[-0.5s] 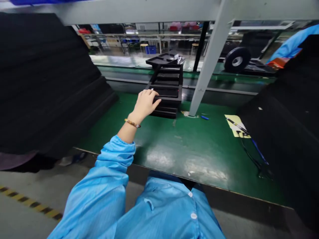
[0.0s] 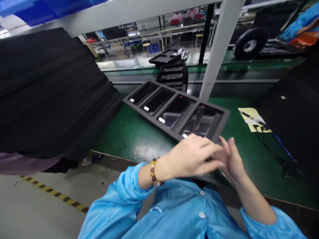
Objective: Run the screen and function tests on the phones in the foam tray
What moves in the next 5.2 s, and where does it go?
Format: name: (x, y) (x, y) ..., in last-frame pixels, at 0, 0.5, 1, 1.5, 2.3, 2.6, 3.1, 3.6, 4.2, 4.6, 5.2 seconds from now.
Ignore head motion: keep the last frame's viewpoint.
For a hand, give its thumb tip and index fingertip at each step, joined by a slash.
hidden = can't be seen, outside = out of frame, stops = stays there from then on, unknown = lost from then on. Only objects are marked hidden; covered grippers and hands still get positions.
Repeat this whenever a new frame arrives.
black foam tray: (173, 111) (197, 147) (198, 143) stops
black smartphone with white label: (142, 93) (156, 142) (159, 142) (161, 141) stops
black smartphone with white label: (157, 101) (176, 144) (181, 143) stops
black smartphone with white label: (175, 111) (200, 146) (206, 144) stops
black smartphone with white label: (200, 123) (230, 149) (232, 145) stops
left hand: (223, 165)/(219, 152) (150, 138)/(148, 133) (166, 141)/(162, 131) (170, 139)/(167, 130) (164, 131)/(163, 131) (161, 130)/(160, 133) (157, 131)/(154, 132) (160, 134)/(159, 133) (163, 136)/(162, 133) (168, 143)/(163, 134) (167, 139)/(162, 130)
right hand: (228, 137)/(212, 135) (244, 148)/(246, 144) (228, 146)/(235, 139) unknown

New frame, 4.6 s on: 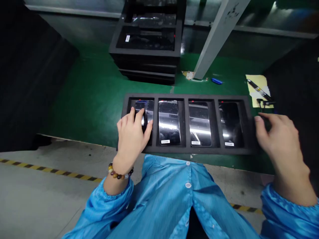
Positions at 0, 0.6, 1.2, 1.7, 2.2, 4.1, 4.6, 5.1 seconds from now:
long blue pen: (276, 111) (276, 111) (277, 113) (288, 105) (291, 141) hidden hidden hidden
left hand: (150, 122)/(144, 110) (149, 119)/(142, 105) (145, 115)/(139, 107) (147, 117)/(142, 108) (148, 118)/(143, 109) (141, 111)/(142, 107) stops
right hand: (255, 120)/(258, 114) (239, 125)/(244, 116) (279, 114)/(278, 113) (288, 105)/(304, 104) (277, 137)/(264, 127) unknown

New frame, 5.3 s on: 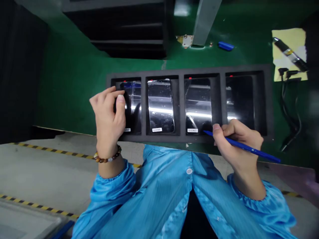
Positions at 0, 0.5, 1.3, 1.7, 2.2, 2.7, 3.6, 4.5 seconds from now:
long blue pen: (242, 146) (235, 145) (247, 143) (233, 144) (211, 143) (195, 142) (165, 146) (163, 145)
left hand: (121, 97)/(128, 94) (122, 97)/(128, 94) (116, 97)/(119, 92) (120, 104)/(125, 101) (121, 107)/(125, 103) (120, 107)/(125, 104) (117, 113)/(128, 102) (116, 113)/(127, 103)
right hand: (213, 128)/(228, 143) (209, 128)/(224, 143) (217, 124)/(232, 142) (201, 123)/(217, 129) unknown

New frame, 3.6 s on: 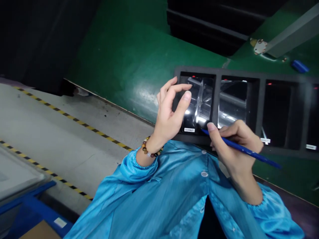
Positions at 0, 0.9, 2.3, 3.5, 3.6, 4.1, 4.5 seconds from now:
black smartphone with white label: (197, 106) (197, 106) (197, 106) (197, 106) (199, 101) (201, 96) (195, 117)
black smartphone with white label: (314, 121) (314, 121) (314, 121) (314, 121) outside (314, 125) (318, 139)
long blue pen: (241, 149) (233, 146) hidden outside stops
left hand: (189, 97)/(191, 88) (189, 96)/(190, 89) (223, 224)/(210, 171) (190, 106)/(175, 91) (192, 105)/(176, 92) (197, 97)/(184, 80) (188, 116)/(176, 97)
right hand: (211, 130)/(226, 142) (208, 128)/(222, 144) outside (318, 135)/outside (313, 134)/outside (318, 123)/outside outside

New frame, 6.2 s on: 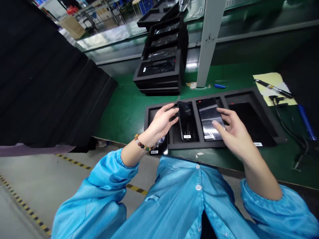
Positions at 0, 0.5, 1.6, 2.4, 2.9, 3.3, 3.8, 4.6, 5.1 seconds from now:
black smartphone with white label: (159, 142) (159, 142) (155, 130) (156, 130) (151, 129) stops
black smartphone with white label: (187, 121) (187, 130) (181, 131) (181, 131) (181, 131) (181, 130) (180, 130) (175, 129) (175, 129)
black smartphone with white label: (210, 119) (214, 128) (209, 128) (209, 128) (205, 127) (203, 125) (202, 125) (198, 124) (198, 124)
black smartphone with white label: (252, 123) (252, 123) hidden (238, 124) (235, 124) stops
left hand: (178, 109)/(175, 104) (185, 125)/(178, 109) (160, 128)/(159, 117) (159, 124)/(161, 115) (188, 127)/(190, 114) (186, 124)/(186, 115) (186, 124)/(186, 115) (161, 128)/(162, 118) (150, 130)/(153, 125)
right hand: (212, 121)/(216, 109) (224, 135)/(225, 121) unknown

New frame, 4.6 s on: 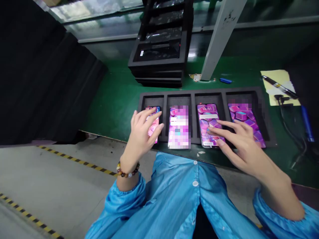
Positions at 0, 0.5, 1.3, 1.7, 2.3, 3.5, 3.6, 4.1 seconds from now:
left hand: (162, 125)/(163, 114) (148, 126)/(152, 120) (138, 122)/(139, 114) (139, 115)/(141, 110) (131, 108)/(136, 106) (175, 128)/(174, 115) (175, 125)/(175, 113) (176, 138)/(174, 121)
right hand: (220, 137)/(211, 125) (213, 138)/(203, 127) (256, 125)/(247, 112) (272, 124)/(266, 109) (257, 136)/(248, 121) (210, 126)/(207, 116) (209, 123)/(206, 112) (216, 135)/(211, 124)

